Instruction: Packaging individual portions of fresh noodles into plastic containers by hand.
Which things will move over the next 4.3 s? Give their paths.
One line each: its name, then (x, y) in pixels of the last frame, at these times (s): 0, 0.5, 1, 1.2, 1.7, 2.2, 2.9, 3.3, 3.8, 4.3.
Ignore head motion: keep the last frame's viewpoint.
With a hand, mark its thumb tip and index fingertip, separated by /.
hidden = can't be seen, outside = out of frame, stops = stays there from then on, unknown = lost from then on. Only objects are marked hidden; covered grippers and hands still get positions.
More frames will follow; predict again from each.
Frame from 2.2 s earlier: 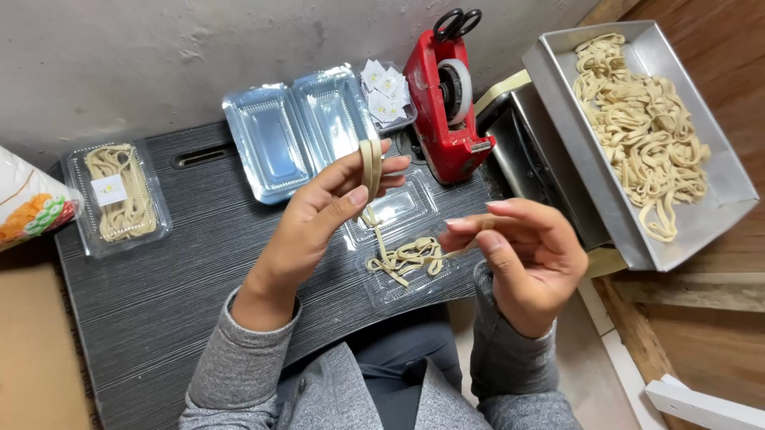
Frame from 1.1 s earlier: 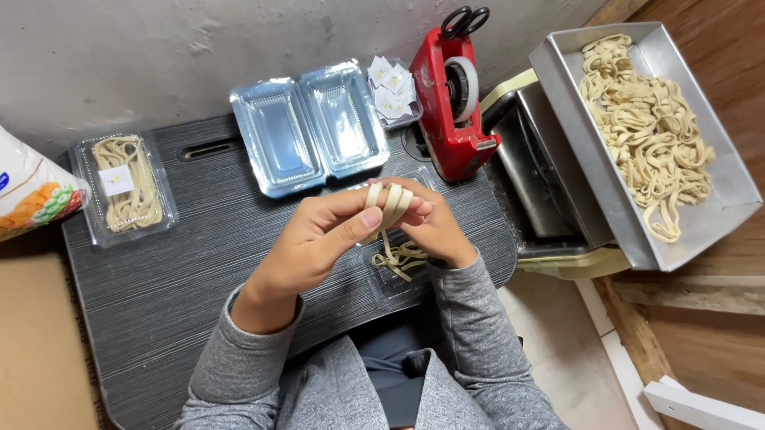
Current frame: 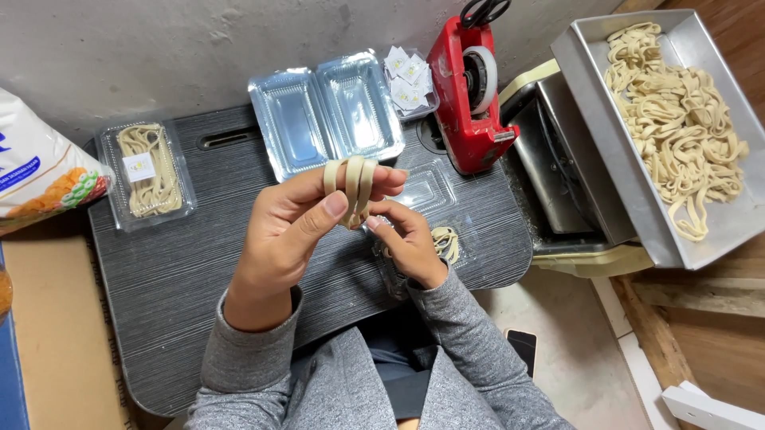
bundle of looped noodles: (353, 189) (357, 192) (366, 190) (369, 189) (373, 185) (388, 179) (410, 200) (410, 208) (417, 212) (421, 216)
flat noodle strand: hidden hidden hidden hidden hidden (469, 243) (433, 164) (406, 173) (435, 158) (483, 149)
left hand: (342, 199)/(379, 175) (346, 203)/(383, 180) (358, 195)/(395, 179) (361, 198)/(396, 182) (374, 208)/(395, 194) (386, 191)/(419, 190) (415, 226)/(448, 198) (422, 234)/(440, 209) (429, 240)/(447, 219) (434, 245)/(447, 233)
right hand: (371, 219)/(360, 210) (375, 216)/(374, 216) (378, 212)/(370, 216) (380, 212)/(373, 218) (401, 210)/(401, 194) (503, 230)/(514, 198) (456, 137)/(456, 95) (407, 144)/(404, 116) (446, 108)/(448, 86) (528, 61)/(548, 41)

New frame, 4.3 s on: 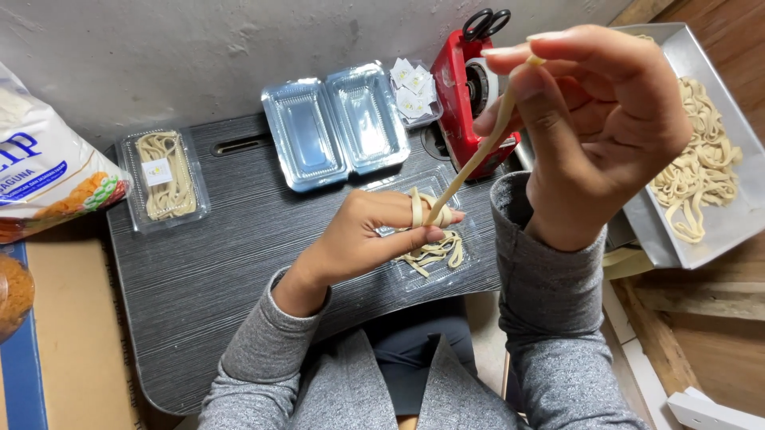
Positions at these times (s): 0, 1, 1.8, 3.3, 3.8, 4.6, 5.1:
bundle of looped noodles: (429, 211) (426, 214) (416, 196) (402, 183) (408, 183) (405, 185) (402, 189)
flat noodle strand: (488, 143) (538, 130) (549, 174) hidden hidden hidden hidden
left hand: (441, 239)/(454, 227) (437, 244)/(446, 237) (376, 190)/(440, 203) (407, 195)/(431, 181) (412, 198)/(433, 186) (407, 194)/(431, 182) (403, 204)/(429, 191)
right hand: (528, 64)/(545, 47) outside/(662, 5) (661, 60)/(663, 46) unknown

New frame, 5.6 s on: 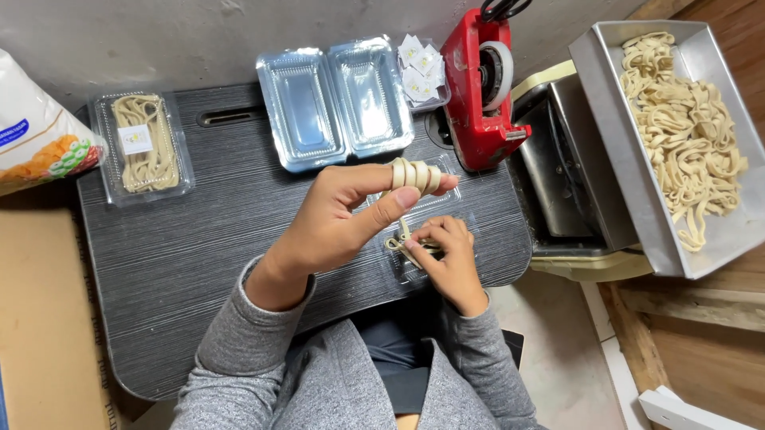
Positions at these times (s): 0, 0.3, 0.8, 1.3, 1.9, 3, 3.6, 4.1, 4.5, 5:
bundle of looped noodles: (415, 177) (417, 172) (440, 197) (448, 204) (451, 199) (454, 204) (453, 206) (455, 222) (461, 221) (462, 219)
flat noodle strand: (421, 245) (466, 220) (489, 196) (439, 172) hidden hidden hidden hidden hidden hidden
flat noodle strand: hidden hidden hidden hidden (429, 246) (550, 226) (472, 203) (483, 201) (474, 205) (469, 201)
left hand: (414, 196)/(443, 182) (419, 190)/(444, 177) (419, 182)/(453, 212) (449, 220)/(471, 212) (456, 215)/(473, 216) (458, 220)/(480, 213) (445, 208)/(464, 233) (455, 214)/(450, 248) (456, 221)/(439, 251) (472, 237)/(479, 242)
right hand: (407, 242)/(411, 242) (476, 231)/(473, 222) (487, 238)/(479, 214) (466, 173)/(440, 156) (420, 247)/(430, 235) (556, 254)/(555, 240) (490, 236)/(478, 197) (487, 232)/(495, 184) (487, 229)/(498, 202) (527, 232)/(488, 195)

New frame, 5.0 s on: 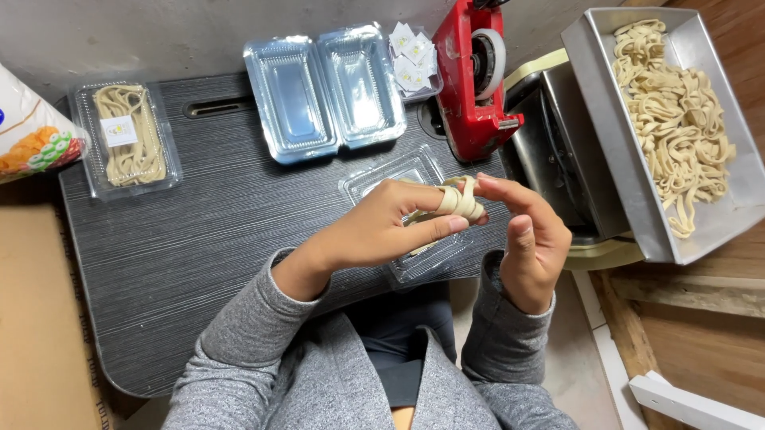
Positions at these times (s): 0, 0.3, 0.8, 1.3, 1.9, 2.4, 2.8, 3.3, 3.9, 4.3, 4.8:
bundle of looped noodles: (459, 204) (464, 216) (450, 202) (428, 187) (425, 184) (418, 178) (418, 178) (419, 179) (438, 175) (461, 208) (465, 220)
flat noodle strand: (421, 250) (421, 250) (421, 250) (421, 250) (421, 250) (421, 250) (421, 250) (418, 228) (493, 240) (555, 232) (527, 137)
left hand: (470, 222)/(476, 228) (464, 239)/(477, 237) (462, 211)/(479, 221) (435, 200)/(462, 192) (433, 196)/(460, 189) (423, 183)/(452, 177) (425, 185)/(452, 176) (419, 189)/(421, 217) (439, 185)/(468, 180) (444, 190)/(494, 214) (470, 247)/(498, 235)
right hand: (524, 217)/(484, 181) (486, 203)/(450, 192) (468, 214)/(443, 198) (416, 224)/(412, 214) (413, 218)/(408, 206) (421, 211)/(413, 207) (417, 212)/(410, 210) (428, 209)/(426, 202) (576, 249)/(601, 232) (690, 202)/(724, 183) (588, 32)/(602, 17)

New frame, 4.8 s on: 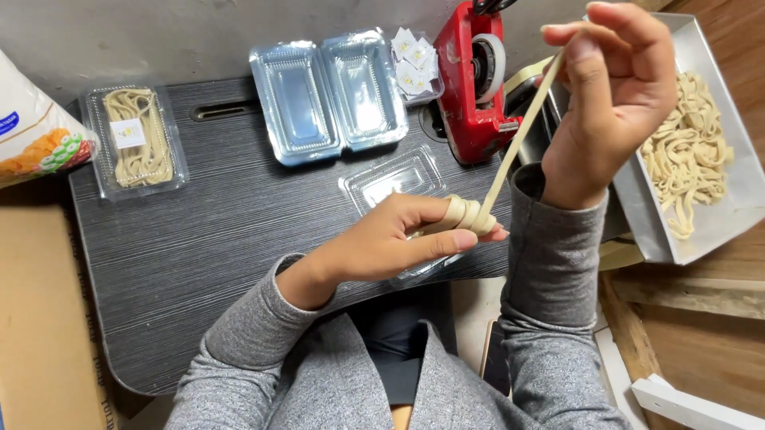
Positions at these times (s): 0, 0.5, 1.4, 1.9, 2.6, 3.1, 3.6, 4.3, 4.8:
bundle of looped noodles: (466, 215) (459, 212) (453, 179) (442, 180) (446, 185) (446, 185) (446, 185) (443, 178) (443, 176)
flat noodle strand: (524, 129) (478, 162) hidden hidden hidden hidden hidden hidden hidden
left hand: (471, 241)/(498, 230) (468, 240)/(441, 249) (461, 207)/(486, 169) (452, 189)/(478, 153) (455, 193)/(483, 166) (453, 190)/(483, 169) (454, 190)/(484, 167) (447, 207)/(471, 150) (445, 202)/(469, 147)
right hand: (584, 34)/(596, 19) (482, 112)/(484, 101) (451, 225)/(447, 212) (423, 232)/(420, 225) (427, 231)/(427, 221) (420, 234)/(429, 225) (430, 232)/(430, 220) (445, 229)/(433, 211) (436, 221)/(435, 211)

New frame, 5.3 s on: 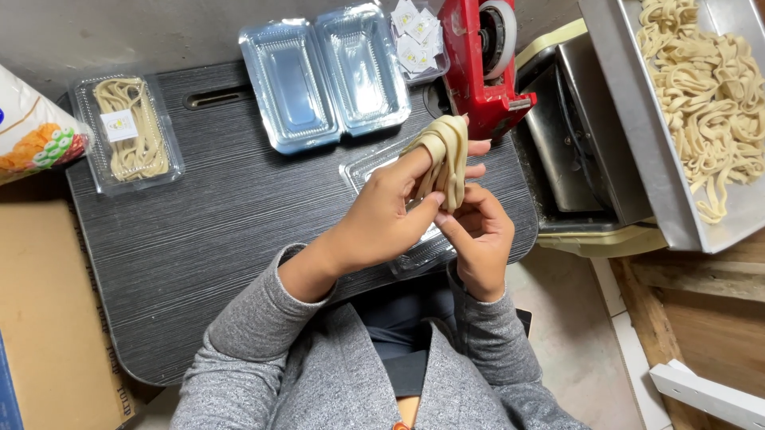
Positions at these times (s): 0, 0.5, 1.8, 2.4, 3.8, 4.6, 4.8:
bundle of looped noodles: (443, 161) (441, 160) (422, 152) (426, 150) (419, 157) (463, 186) (471, 199)
left hand: (440, 194)/(468, 132) (447, 189)/(464, 124) (430, 159)/(445, 101) (435, 165)/(457, 111) (425, 154)/(449, 110) (460, 191)/(496, 185) (463, 181)/(501, 213)
right hand: (437, 214)/(450, 197) (430, 216)/(449, 202) (431, 224)/(423, 216) (430, 217)/(438, 181) (401, 238)/(397, 222) (518, 241)/(483, 134) (527, 238)/(451, 150)

